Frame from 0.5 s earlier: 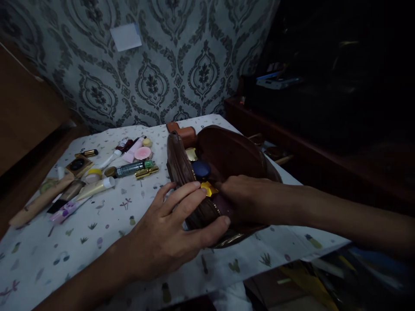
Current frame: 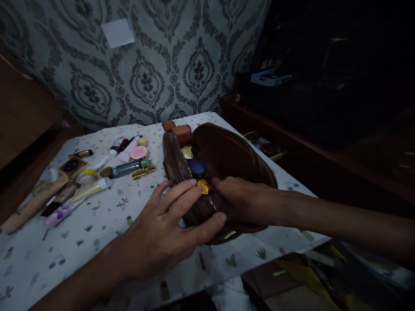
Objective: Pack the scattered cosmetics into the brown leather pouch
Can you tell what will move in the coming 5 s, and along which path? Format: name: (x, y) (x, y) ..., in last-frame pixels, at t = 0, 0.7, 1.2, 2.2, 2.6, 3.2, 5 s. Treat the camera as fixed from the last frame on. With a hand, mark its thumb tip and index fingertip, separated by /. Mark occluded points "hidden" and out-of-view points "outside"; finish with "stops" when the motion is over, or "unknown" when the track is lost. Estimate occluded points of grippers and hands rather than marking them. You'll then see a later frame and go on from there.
dark blue container: (197, 167) (197, 167) (197, 167) (197, 167) (197, 167) (197, 167) (210, 169)
left hand: (194, 225)/(218, 217) (190, 224)/(218, 216) (190, 224)/(218, 216) (192, 229)/(218, 217) (189, 226)/(216, 217) (194, 228)/(216, 213) (193, 186)/(196, 184)
right hand: (218, 211)/(214, 198) (215, 208)/(216, 196) (225, 214)/(230, 214) (217, 212)/(209, 198) (208, 200)/(210, 184) (202, 194)/(207, 184) (225, 192)/(217, 185)

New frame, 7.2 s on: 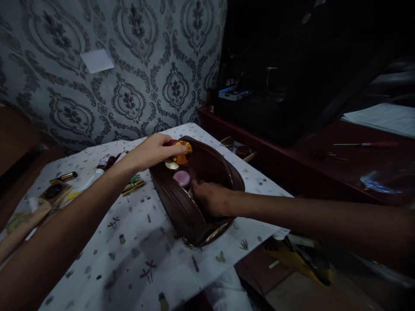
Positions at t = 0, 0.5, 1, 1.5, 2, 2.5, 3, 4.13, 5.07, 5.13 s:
red jar with gold lid: (182, 152) (183, 156) (186, 162) (185, 156) (185, 161) (180, 151) (170, 141) (181, 153) (185, 160) (185, 159)
pink-capped bottle: (182, 179) (182, 179) (182, 179) (182, 179) (182, 179) (179, 177) (185, 165) (185, 176) (189, 176) (189, 176)
dark blue container: hidden (191, 188) (192, 187) (194, 190) (198, 193) (202, 197) stops
left hand: (188, 151)/(178, 155) (191, 156)/(180, 159) (194, 161)/(179, 166) (197, 154)/(186, 158) (199, 159)/(185, 159) (189, 143)/(181, 149) (173, 128)/(174, 140) (181, 145)/(182, 151) (173, 168)/(178, 166) (173, 170)/(177, 168)
right hand: (198, 212)/(189, 186) (192, 200)/(189, 180) (191, 198)/(188, 174) (195, 204)/(187, 184) (189, 198)/(195, 192) (180, 185)/(179, 178) (181, 174)/(186, 171) (186, 181)/(189, 184) unknown

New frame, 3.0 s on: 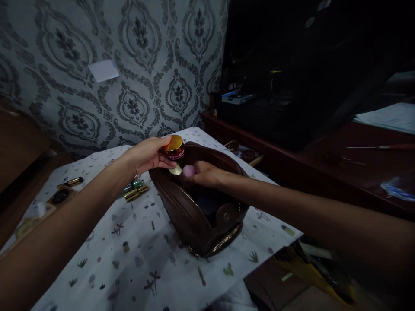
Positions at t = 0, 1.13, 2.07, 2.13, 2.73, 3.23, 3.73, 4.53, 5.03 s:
red jar with gold lid: (174, 147) (185, 159) (189, 165) (189, 165) (182, 166) hidden hidden (173, 171) (173, 171)
pink-capped bottle: (189, 172) (189, 184) (193, 185) stops
beige bottle with pale gold cap: (175, 170) hidden hidden hidden hidden hidden (177, 159) (178, 152) (175, 154)
left hand: (177, 134)/(177, 147) (185, 151)/(186, 158) (176, 174)/(182, 171) (177, 176)/(181, 174) (170, 177)/(173, 178) (174, 186)/(173, 183) (170, 165)/(172, 164) (174, 160)/(168, 154) (172, 160)/(169, 156)
right hand: (184, 180)/(190, 177) (190, 187)/(193, 190) unknown

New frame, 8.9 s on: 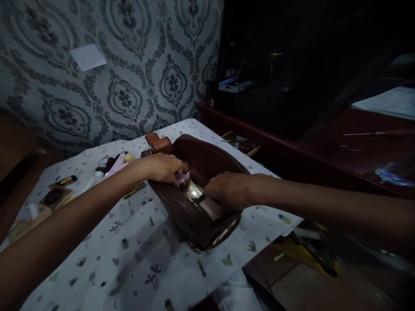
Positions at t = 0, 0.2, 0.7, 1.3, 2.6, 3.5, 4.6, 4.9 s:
brown leather pouch: (198, 192) (198, 192) (198, 192) (198, 192) (198, 192) (198, 192) (203, 191) (189, 151)
beige bottle with pale gold cap: (202, 200) (201, 199) (192, 190) (192, 190) (192, 190) (195, 189) hidden hidden
left hand: (177, 187)/(181, 177) (176, 188)/(182, 177) (176, 188)/(180, 178) (164, 165)/(172, 161) (174, 181)/(189, 175) (187, 196)/(196, 186) (156, 149)/(153, 150) (142, 125)/(141, 123)
right hand: (223, 211)/(217, 204) (225, 213)/(215, 204) (211, 216)/(207, 195) (214, 228)/(194, 176) (211, 222)/(195, 178) (215, 225)/(205, 204) (224, 158)/(215, 157) unknown

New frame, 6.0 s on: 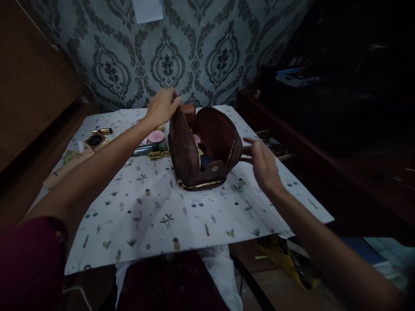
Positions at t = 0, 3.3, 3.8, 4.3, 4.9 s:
brown leather pouch: (205, 149) (206, 150) (206, 150) (211, 154) (214, 152)

